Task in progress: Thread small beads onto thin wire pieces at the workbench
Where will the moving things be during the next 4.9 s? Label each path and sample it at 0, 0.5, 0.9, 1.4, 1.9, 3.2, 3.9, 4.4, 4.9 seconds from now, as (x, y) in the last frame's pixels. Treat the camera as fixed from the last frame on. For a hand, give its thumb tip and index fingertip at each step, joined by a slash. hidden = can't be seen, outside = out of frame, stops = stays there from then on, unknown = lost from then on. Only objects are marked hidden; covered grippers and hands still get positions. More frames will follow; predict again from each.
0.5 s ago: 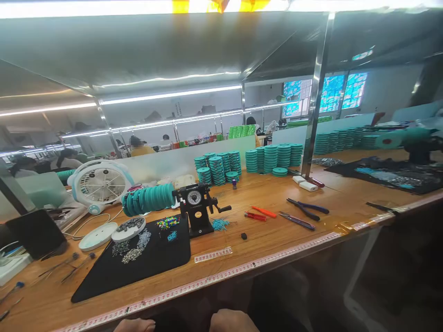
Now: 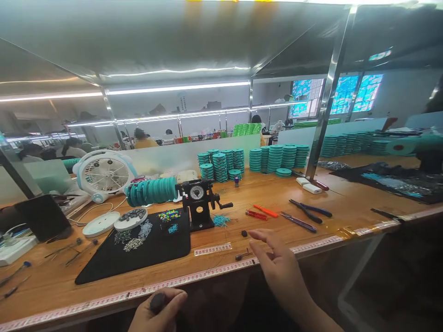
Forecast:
dark round bead holder with wires: hidden (169, 311) (186, 315) (185, 324) (184, 321) (177, 307) (176, 306) hidden hidden
thin wire piece: hidden hidden hidden (194, 320) (194, 318) (189, 308) (190, 307) (190, 306) hidden
right hand: (245, 248)/(240, 240) (203, 309)/(196, 317) (204, 305)/(207, 321) (197, 313)/(203, 328) (199, 312)/(204, 327) (191, 314)/(199, 320) outside (192, 307)/(194, 316) (192, 325)/(187, 306)

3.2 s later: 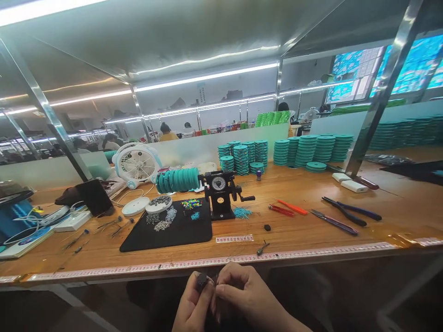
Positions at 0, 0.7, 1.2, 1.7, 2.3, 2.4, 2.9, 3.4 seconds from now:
dark round bead holder with wires: (201, 281) (201, 280) hidden hidden (211, 275) (214, 272) (168, 243) (122, 229)
right hand: (215, 290)/(222, 296) (220, 305)/(223, 312) (216, 284)/(217, 292) (215, 299)/(211, 282) (223, 283)/(219, 295) (228, 277)/(225, 289) (237, 252)/(239, 265) (236, 254)/(236, 263)

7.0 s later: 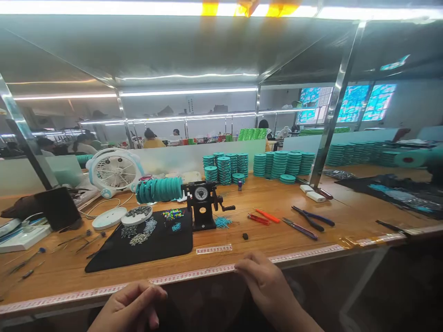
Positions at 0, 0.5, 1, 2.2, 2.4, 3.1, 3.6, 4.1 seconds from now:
small brown bead threader: hidden hidden hidden (130, 223) (150, 255) (195, 264) (198, 266) (202, 270)
right hand: (239, 271)/(233, 278) outside/(185, 308) (207, 315)/(210, 325) (203, 284)/(207, 293) (203, 277)/(207, 286) (204, 272)/(203, 284) (200, 282)/(205, 290) (203, 271)/(203, 293)

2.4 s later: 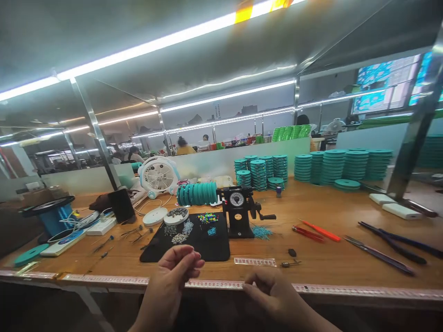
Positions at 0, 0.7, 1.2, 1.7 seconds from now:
small brown bead threader: (193, 253) (236, 271) (239, 273) (245, 278)
left hand: (196, 251)/(192, 249) (236, 267)/(232, 299) (238, 267)/(234, 304) (243, 277)/(240, 310)

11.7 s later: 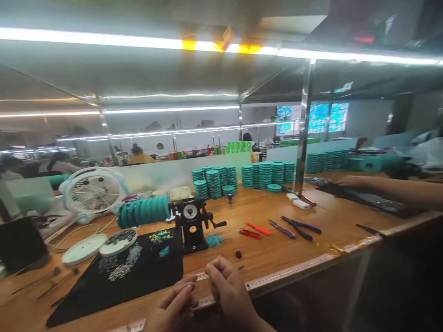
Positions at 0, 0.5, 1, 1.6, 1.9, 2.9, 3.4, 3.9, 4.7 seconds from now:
thin wire piece: hidden (191, 289) (188, 305) hidden hidden (193, 300) (190, 310) (199, 296) (199, 295)
left hand: (193, 290)/(193, 281) (188, 280)/(188, 279) (186, 285)/(174, 331) (187, 285)/(177, 330) (186, 289)/outside (189, 291)/(189, 305) (188, 293)/(189, 309) (122, 287)/(132, 272) (135, 271)/(138, 275)
right hand: (207, 261)/(211, 276) (192, 287)/(190, 298) (187, 308)/(195, 317) (189, 307)/(198, 315) (192, 304)/(200, 315) (194, 294)/(200, 313) (191, 305)/(196, 328) (204, 291)/(205, 303) (205, 288)/(207, 302)

